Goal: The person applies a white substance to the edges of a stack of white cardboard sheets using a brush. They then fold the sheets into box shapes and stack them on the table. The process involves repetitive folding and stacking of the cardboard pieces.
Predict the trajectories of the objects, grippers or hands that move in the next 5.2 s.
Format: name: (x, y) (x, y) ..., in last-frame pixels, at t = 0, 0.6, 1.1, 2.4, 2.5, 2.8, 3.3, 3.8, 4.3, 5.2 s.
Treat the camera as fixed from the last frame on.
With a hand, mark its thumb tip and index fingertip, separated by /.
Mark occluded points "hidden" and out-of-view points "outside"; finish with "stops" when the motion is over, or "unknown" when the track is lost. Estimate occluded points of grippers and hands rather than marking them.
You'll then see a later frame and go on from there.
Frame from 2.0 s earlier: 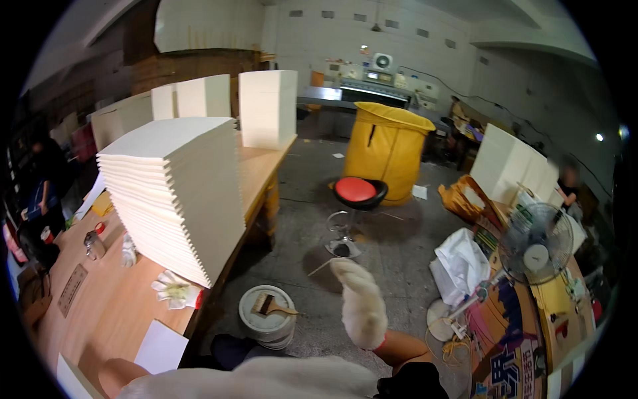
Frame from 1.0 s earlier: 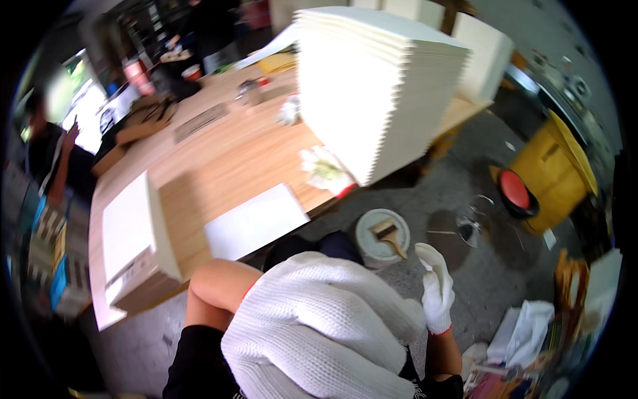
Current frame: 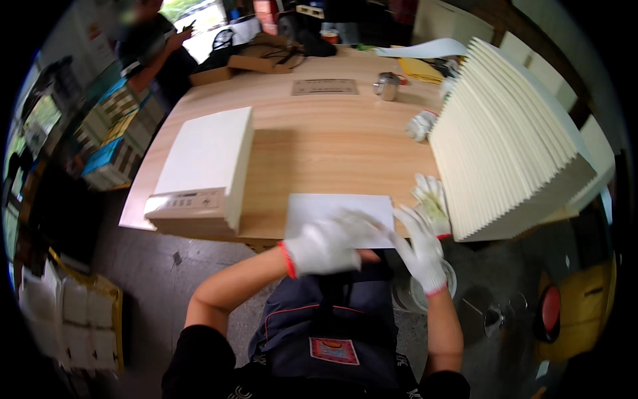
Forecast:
wide wooden-handled glue brush: (443, 289) (443, 289) (443, 289) (440, 289) (443, 290) (465, 299) (425, 289) (418, 291) (455, 293) (449, 283)
round white bucket lid: (439, 282) (439, 282) (439, 282) (421, 288) (422, 288) (435, 299) (383, 356) (386, 349) (400, 344) (400, 336)
left hand: (370, 259)/(378, 238) (320, 207)/(318, 173) (442, 294)/(455, 277) (400, 291)/(390, 278) (403, 291)/(391, 277) (416, 298)/(414, 281) (395, 331)/(402, 326) (396, 327)/(402, 320) (406, 322)/(408, 313) (401, 312)/(403, 302)
right hand: (392, 236)/(401, 210) (365, 212)/(377, 182) (407, 304)/(419, 294) (437, 302)/(438, 297) (438, 306)/(440, 299) (457, 324)/(450, 319) (422, 297)/(421, 297) (416, 298)/(416, 299) (447, 316)/(446, 309) (435, 308)/(428, 320)

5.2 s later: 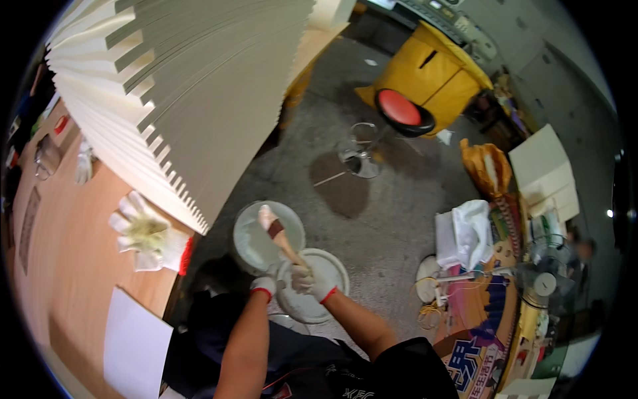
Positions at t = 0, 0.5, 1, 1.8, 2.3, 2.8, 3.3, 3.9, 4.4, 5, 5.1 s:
wide wooden-handled glue brush: (277, 232) (304, 224) (324, 219) (304, 13) (285, 10) (257, 4) (181, 112) (263, 76) (270, 91) (278, 39) (242, 86)
round white bucket lid: (313, 285) (287, 244) (277, 236) stops
left hand: (284, 280)/(275, 269) (265, 259)/(249, 254) (245, 247)/(242, 246) outside outside outside unknown
right hand: (299, 254)/(309, 270) (320, 244)/(321, 270) (344, 245)/(331, 251) (327, 80)/(337, 41) (320, 67)/(318, 31) (242, 96)/(268, 46) (194, 189)/(211, 134) (234, 148)/(259, 107) (329, 103)/(309, 80) (263, 91)/(290, 61) (251, 146)/(273, 102)

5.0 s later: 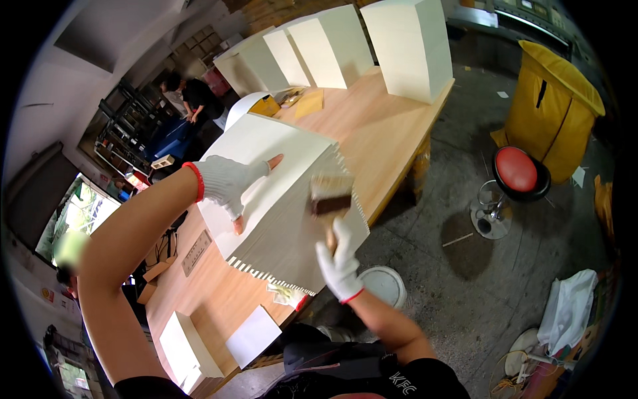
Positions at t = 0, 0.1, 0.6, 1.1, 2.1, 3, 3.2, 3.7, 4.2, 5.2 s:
wide wooden-handled glue brush: (331, 207) (313, 245) (340, 186) (274, 330) (294, 273) (375, 154) (341, 191) (349, 203) (290, 266) (244, 288)
right hand: (324, 246)/(339, 223) (316, 274)/(329, 251) (323, 241)/(337, 212) (290, 338)/(282, 327) (334, 285)/(310, 279) (418, 165)/(392, 157) (392, 199)/(360, 200) (353, 243)/(361, 214) (292, 305)/(291, 282) (268, 320)/(258, 298)

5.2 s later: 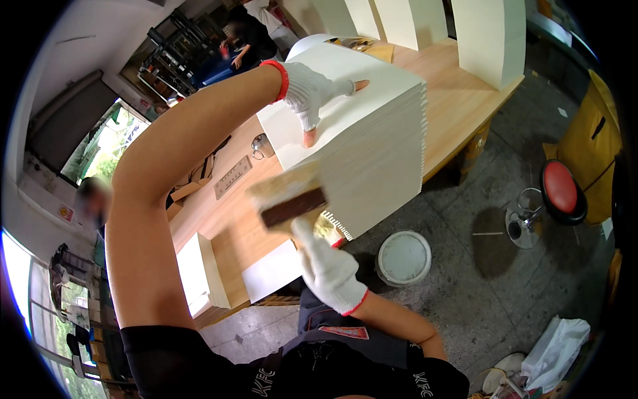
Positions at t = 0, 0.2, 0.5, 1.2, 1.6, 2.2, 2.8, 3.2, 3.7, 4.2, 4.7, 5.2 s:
wide wooden-handled glue brush: (294, 209) (298, 236) (408, 157) (375, 215) (375, 191) (412, 151) (402, 194) (401, 178) (394, 150) (353, 194) (302, 252) (274, 241)
right hand: (309, 251)/(308, 222) (335, 255)/(312, 240) (420, 190)/(415, 169) (385, 239)/(383, 221) (377, 222)/(390, 196) (395, 196)/(413, 173) (404, 229)/(425, 202) (396, 213)/(410, 185) (386, 189)/(404, 161) (346, 231)/(370, 199) (315, 287)/(323, 251) (301, 272)/(293, 243)

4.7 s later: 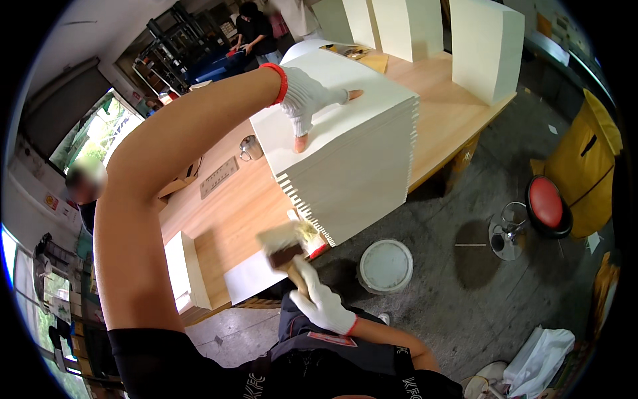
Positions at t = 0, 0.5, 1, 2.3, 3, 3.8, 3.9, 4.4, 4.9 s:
wide wooden-handled glue brush: (286, 256) (259, 245) (384, 187) (356, 172) (337, 220) (436, 139) (423, 117) (379, 261) (374, 269)
cream pad of paper sheets: (329, 105) (329, 105) (329, 105) (329, 105) (329, 105) (329, 105) (329, 105) (329, 105) (310, 95)
left hand: (290, 148)/(359, 93) (290, 147)/(360, 90) (292, 149)/(359, 91) (286, 149)/(355, 94) (297, 140)/(347, 89) (279, 138)/(285, 123) (284, 137)/(292, 120) (260, 160)/(268, 143) (268, 145)/(275, 135)
right hand: (297, 291)/(306, 256) (284, 276)/(278, 247) (400, 212)/(392, 191) (355, 211)/(370, 185) (343, 236)/(346, 222) (418, 176)/(438, 149) (417, 157)/(438, 130) (374, 272)/(386, 259) (367, 276)/(376, 263)

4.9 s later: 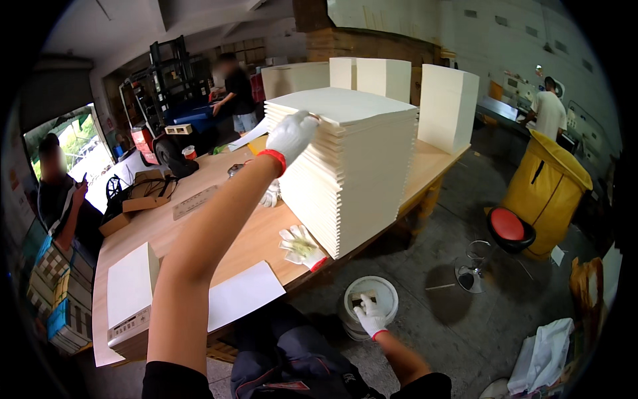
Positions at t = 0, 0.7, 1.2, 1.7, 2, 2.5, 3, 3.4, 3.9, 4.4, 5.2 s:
wide wooden-handled glue brush: (365, 298) (356, 314) stops
cream pad of paper sheets: (341, 104) (339, 96) (258, 166) (221, 262) (225, 260) (219, 260) stops
left hand: (314, 123)/(314, 123) (313, 100)/(328, 99) (201, 214)/(208, 212) (201, 292)/(204, 280) (200, 292)/(202, 284) (215, 315)/(196, 303) (219, 325)/(203, 313) (218, 327)/(201, 313) (219, 326)/(203, 311) (217, 327)/(201, 314) (230, 332)/(217, 306)
right hand: (356, 309)/(363, 296) (346, 338)/(345, 330) (316, 257)/(303, 258) (258, 240)/(274, 248) (270, 251)/(285, 250) (269, 265)/(276, 250) (276, 287)/(280, 265) (275, 288)/(278, 265) stops

